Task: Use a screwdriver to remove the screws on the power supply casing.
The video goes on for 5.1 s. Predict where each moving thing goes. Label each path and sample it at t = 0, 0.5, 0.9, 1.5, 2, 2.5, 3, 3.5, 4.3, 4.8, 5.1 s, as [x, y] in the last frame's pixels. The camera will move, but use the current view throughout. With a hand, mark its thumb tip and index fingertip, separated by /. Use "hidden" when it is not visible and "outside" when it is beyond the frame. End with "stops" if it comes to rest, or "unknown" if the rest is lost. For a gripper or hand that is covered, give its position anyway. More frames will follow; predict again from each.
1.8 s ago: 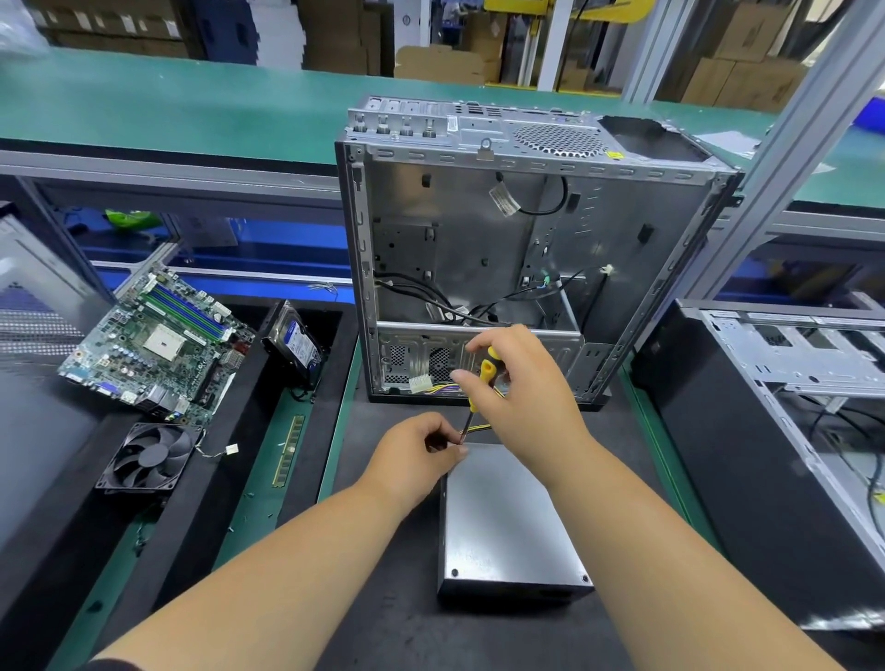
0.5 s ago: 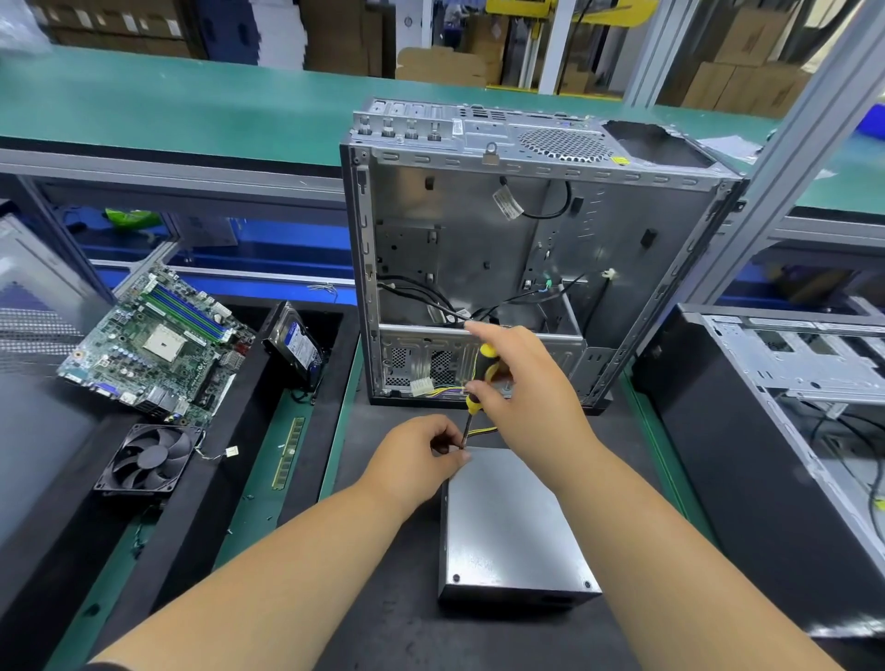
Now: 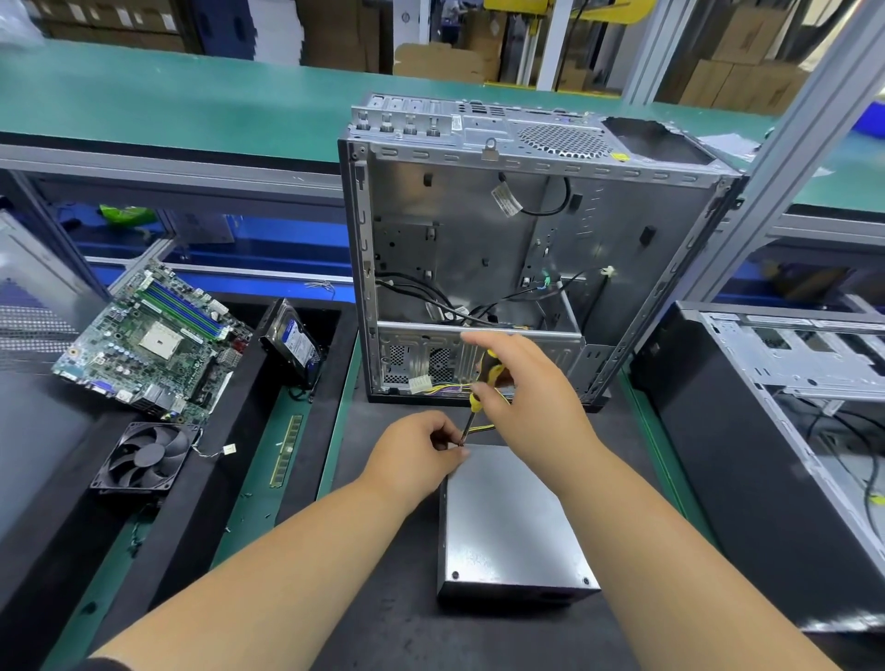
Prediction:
yellow and black screwdriver: [483, 387] [498, 374] [458, 384] [455, 382] [591, 396] [613, 409] [597, 410] stops
left hand: [466, 450]/[458, 447] [455, 436]/[453, 443] [300, 442]/[295, 456] [304, 445]/[313, 446] [544, 466]/[531, 435] [569, 457]/[566, 454] [563, 456]/[562, 452] stops
right hand: [477, 387]/[462, 337] [507, 372]/[501, 315] [464, 364]/[477, 326] [462, 364]/[464, 333] [595, 373]/[603, 350] [611, 392]/[616, 359] [595, 401]/[589, 364] [590, 386]/[589, 348] [601, 387]/[588, 347] [599, 386]/[593, 356] [600, 379]/[596, 339]

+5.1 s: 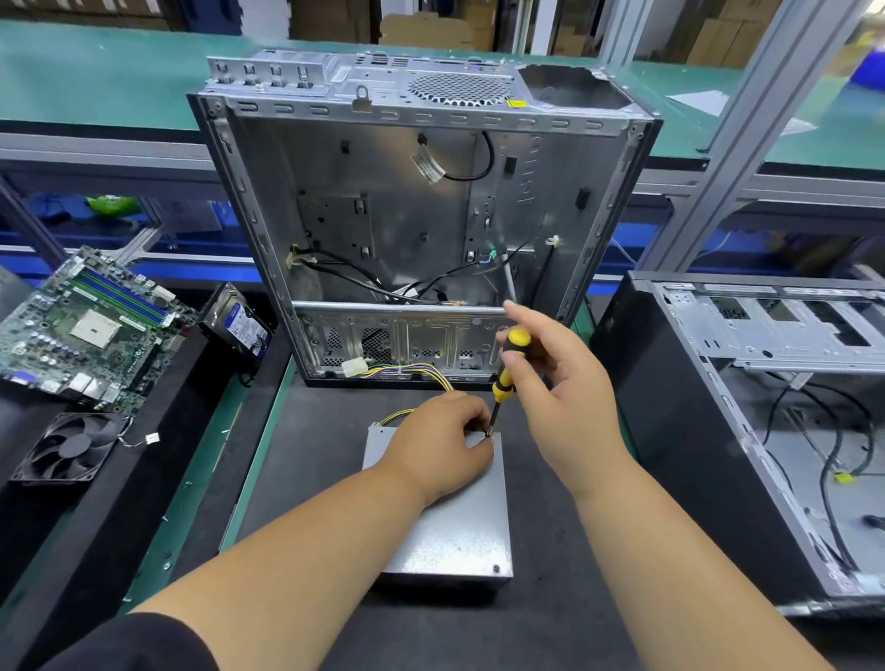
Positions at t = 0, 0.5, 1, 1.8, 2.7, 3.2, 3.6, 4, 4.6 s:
right hand: [510, 355]/[501, 311] [510, 358]/[502, 315] [515, 355]/[501, 318] [492, 362]/[496, 331] [520, 356]/[507, 328] [525, 359]/[504, 314] [504, 360]/[503, 314] [500, 359]/[511, 331] [505, 356]/[506, 323]

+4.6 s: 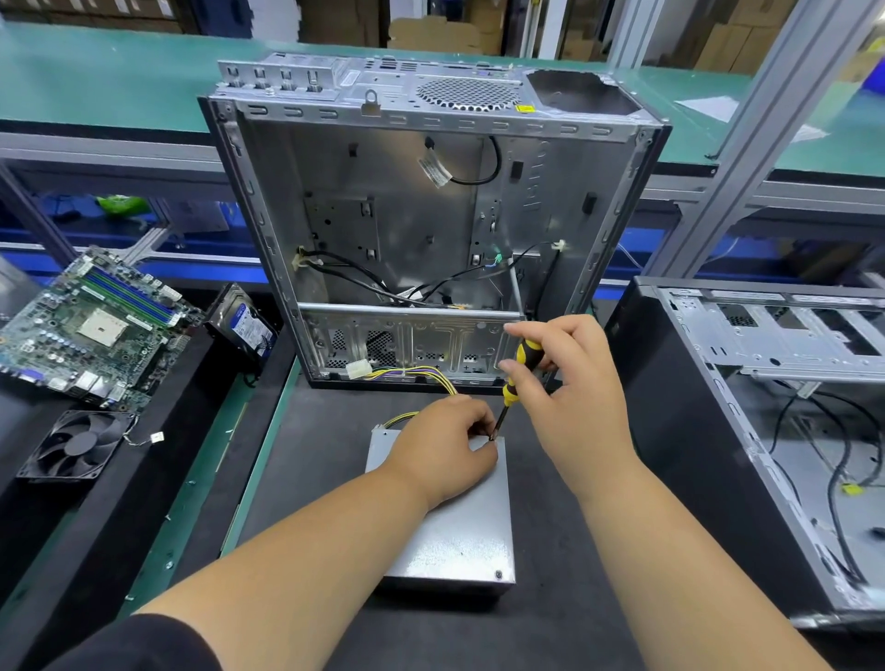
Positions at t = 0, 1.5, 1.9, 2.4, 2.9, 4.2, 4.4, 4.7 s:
yellow and black screwdriver: [513, 385] [518, 385] [515, 386] [509, 385] [511, 388] [294, 414] [290, 428] [320, 460]
left hand: [492, 439]/[492, 433] [498, 440]/[493, 436] [498, 441]/[493, 435] [495, 441]/[489, 436] [493, 437]/[493, 437] [170, 471]/[182, 473] [154, 476]/[173, 469] [247, 498]/[250, 481]
right hand: [510, 361]/[512, 328] [525, 365]/[511, 338] [510, 368]/[508, 332] [496, 367]/[499, 335] [514, 377]/[500, 334] [314, 385]/[320, 379] [304, 402]/[310, 390] [335, 430]/[340, 426]

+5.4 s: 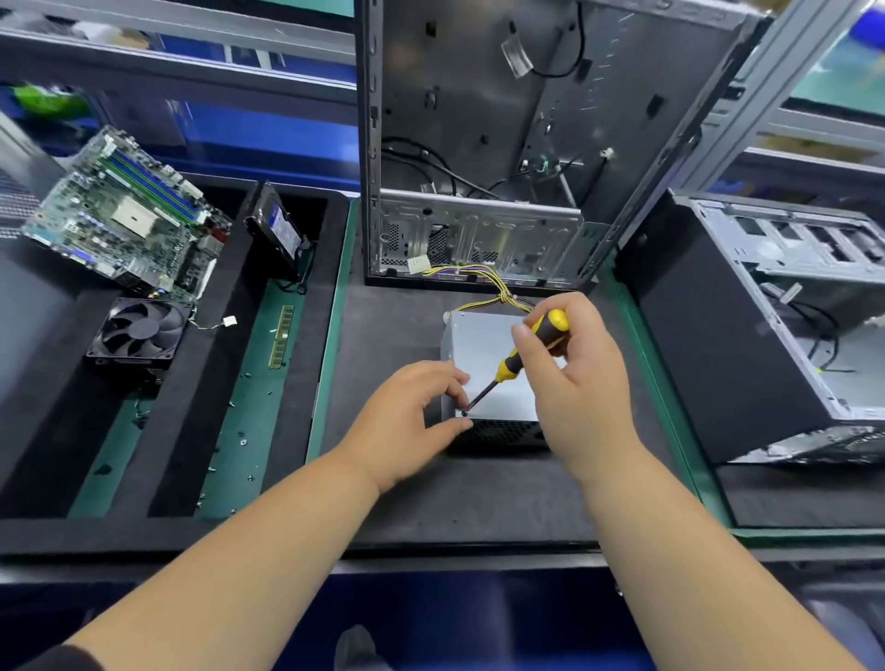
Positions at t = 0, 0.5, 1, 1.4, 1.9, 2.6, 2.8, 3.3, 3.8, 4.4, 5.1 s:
yellow and black screwdriver: [516, 361] [500, 367] [486, 371] [498, 371] [498, 366] stops
right hand: [519, 325]/[528, 329] [489, 350]/[494, 335] [491, 371]/[473, 330] [484, 346]/[496, 323] [487, 345]/[492, 318] [496, 343]/[490, 303] [510, 356]/[491, 323] [511, 340]/[501, 301] [515, 338]/[495, 302] [503, 344]/[488, 306] [490, 337]/[491, 308]

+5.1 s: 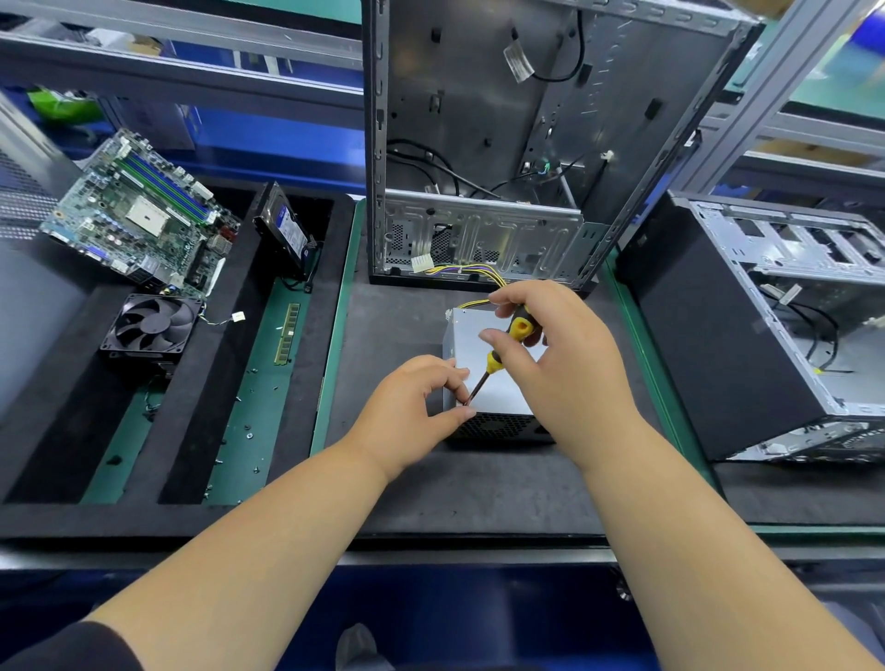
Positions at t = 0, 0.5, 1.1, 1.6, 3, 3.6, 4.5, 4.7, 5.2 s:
yellow and black screwdriver: [499, 354] [497, 353] [494, 352] [499, 350] [500, 351] [511, 335] [402, 284] [411, 291] [609, 342]
left hand: [469, 413]/[465, 404] [468, 412]/[464, 403] [470, 413]/[465, 405] [469, 412]/[466, 402] [471, 411]/[467, 405] [474, 397]/[471, 395] [242, 374]/[239, 362] [232, 368]/[242, 360] [513, 417]/[513, 382]
right hand: [491, 330]/[492, 302] [486, 333]/[491, 302] [494, 342]/[489, 289] [495, 338]/[494, 287] [495, 342]/[488, 285] [509, 323]/[507, 266] [400, 272]/[414, 215] [406, 279]/[423, 221] [602, 325]/[629, 287]

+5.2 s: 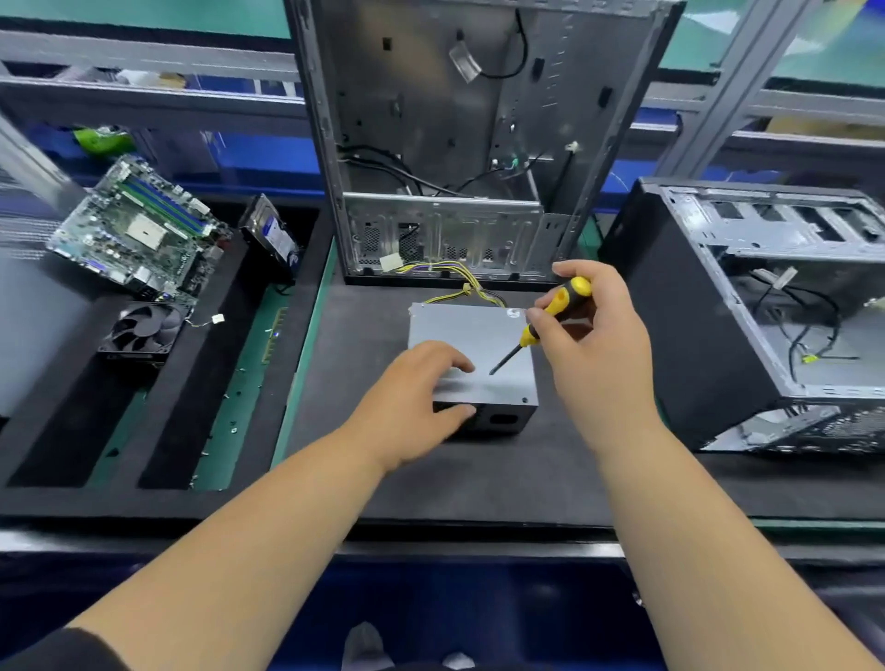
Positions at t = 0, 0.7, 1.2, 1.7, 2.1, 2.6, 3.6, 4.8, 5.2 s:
yellow and black screwdriver: [539, 327] [583, 359] [575, 357] [576, 356] [574, 351] [579, 354] [571, 346] stops
small dark screw: [526, 398] [539, 403] [541, 402] [539, 403] [541, 400] stops
left hand: [468, 406]/[468, 372] [537, 413]/[541, 399] [541, 411]/[539, 400] [538, 410]/[540, 399] [541, 408]/[540, 398] [540, 410]/[540, 398] [505, 397]/[539, 394] stops
right hand: [535, 310]/[553, 271] [573, 344]/[588, 303] [570, 352]/[561, 318] [559, 349]/[584, 326] [576, 344]/[562, 311] [585, 338]/[578, 313] [563, 329]/[574, 297] [578, 327]/[564, 299] [569, 330]/[558, 295]

